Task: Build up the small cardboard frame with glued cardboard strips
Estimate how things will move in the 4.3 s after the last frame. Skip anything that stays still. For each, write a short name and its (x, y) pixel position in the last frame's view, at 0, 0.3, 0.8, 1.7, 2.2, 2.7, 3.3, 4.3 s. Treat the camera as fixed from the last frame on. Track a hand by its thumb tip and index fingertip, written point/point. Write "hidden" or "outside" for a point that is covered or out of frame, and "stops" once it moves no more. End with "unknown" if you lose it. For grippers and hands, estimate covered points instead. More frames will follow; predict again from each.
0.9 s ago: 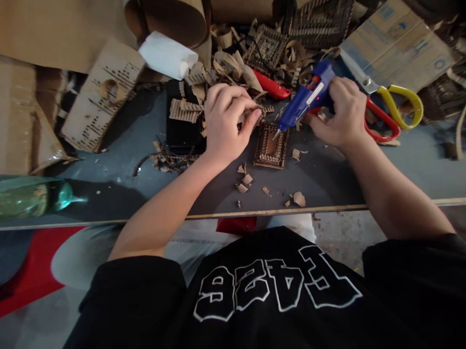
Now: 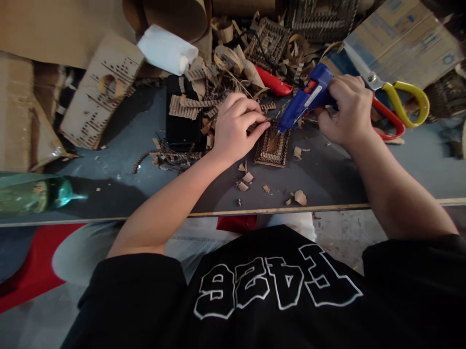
blue hot glue gun: (309, 96) (309, 97) (322, 87) (338, 66) (335, 68) (334, 68) (322, 78) (322, 78)
short thin cardboard strip: (268, 121) (268, 122) (269, 125) (273, 133) (275, 132) hidden hidden hidden
left hand: (273, 125)/(263, 126) (273, 128)/(264, 126) (271, 127)/(265, 127) (269, 134)/(267, 138) (270, 134)/(274, 136) (266, 135)/(278, 130) (273, 157)/(267, 141) (275, 157)/(270, 146)
right hand: (315, 119)/(325, 103) (314, 117)/(319, 103) (315, 106)/(323, 90) (325, 96)/(340, 67) (321, 95)/(340, 59) (321, 98)/(346, 57) (283, 141)/(280, 140) (277, 148)/(277, 142)

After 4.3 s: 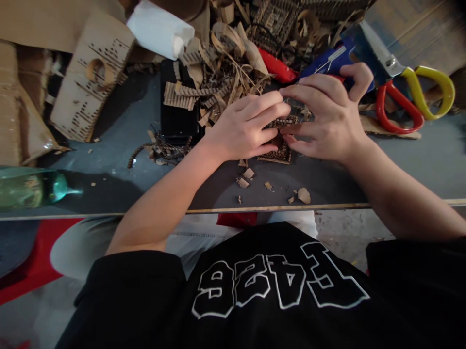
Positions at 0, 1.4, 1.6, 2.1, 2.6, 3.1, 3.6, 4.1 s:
left hand: (278, 151)/(273, 140) (276, 147)/(273, 135) (274, 150)/(269, 124) (279, 151)/(269, 127) (277, 146)/(270, 131) (280, 137)/(259, 133) (270, 134)/(263, 135) (270, 129)/(264, 131)
right hand: (281, 142)/(281, 135) (286, 141)/(280, 136) (288, 138)/(280, 132) (284, 142)/(276, 138) (283, 142)/(277, 135) (284, 142)/(276, 133) (284, 143)/(272, 138) (296, 133)/(278, 127)

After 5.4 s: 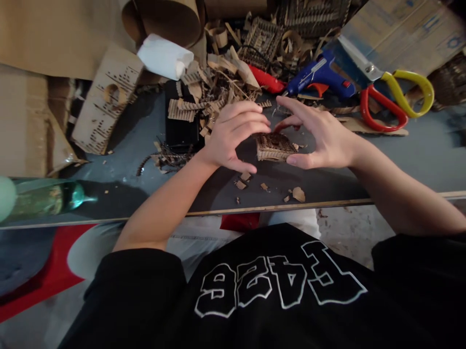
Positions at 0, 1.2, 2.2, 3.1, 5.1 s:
small layered cardboard frame: (275, 147) (275, 153) (275, 133) (274, 136) hidden
left hand: (258, 175)/(272, 132) (273, 152)/(282, 142) (265, 138)/(264, 129) (263, 140)/(259, 132) (252, 126)/(266, 110)
right hand: (284, 162)/(273, 98) (283, 172)/(283, 82) (279, 162)/(285, 67) (277, 160)/(272, 92) unknown

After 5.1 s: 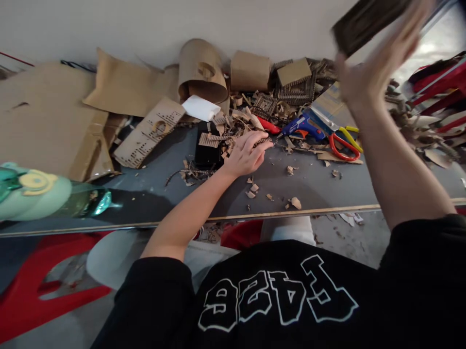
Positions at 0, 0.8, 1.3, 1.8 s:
scissors with red and yellow handles: (339, 137) (339, 137) (336, 135) (379, 157)
left hand: (260, 152)/(270, 143) (262, 151)/(266, 151) (262, 153)/(267, 153) (263, 154)/(268, 155)

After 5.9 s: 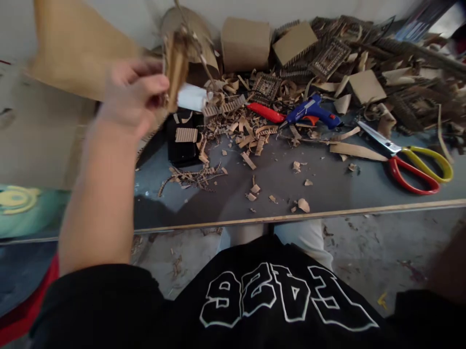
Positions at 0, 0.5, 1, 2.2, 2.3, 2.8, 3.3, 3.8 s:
blue hot glue gun: (309, 111) (309, 111) (309, 111) (309, 111) (309, 111) (314, 110) (352, 71) (327, 97)
square cardboard sheet with one printed side: hidden hidden (384, 137) (258, 122) (251, 119) (209, 95) (200, 158) (237, 179)

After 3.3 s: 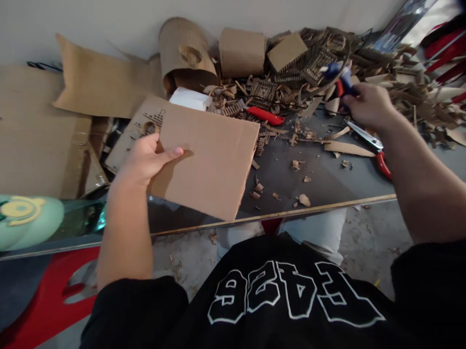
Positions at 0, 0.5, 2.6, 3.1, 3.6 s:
blue hot glue gun: (339, 78) (318, 100) stops
square cardboard sheet with one printed side: (205, 161) (241, 179) (279, 116) (266, 125) (277, 155)
red utility knife: (265, 115) (265, 115) hidden hidden (367, 118)
left hand: (183, 144)/(180, 140) (239, 164)/(224, 160) (268, 122)/(246, 112) (263, 125)/(243, 115) (271, 148)/(256, 133)
right hand: (338, 93)/(350, 102) (300, 102)/(309, 102) unknown

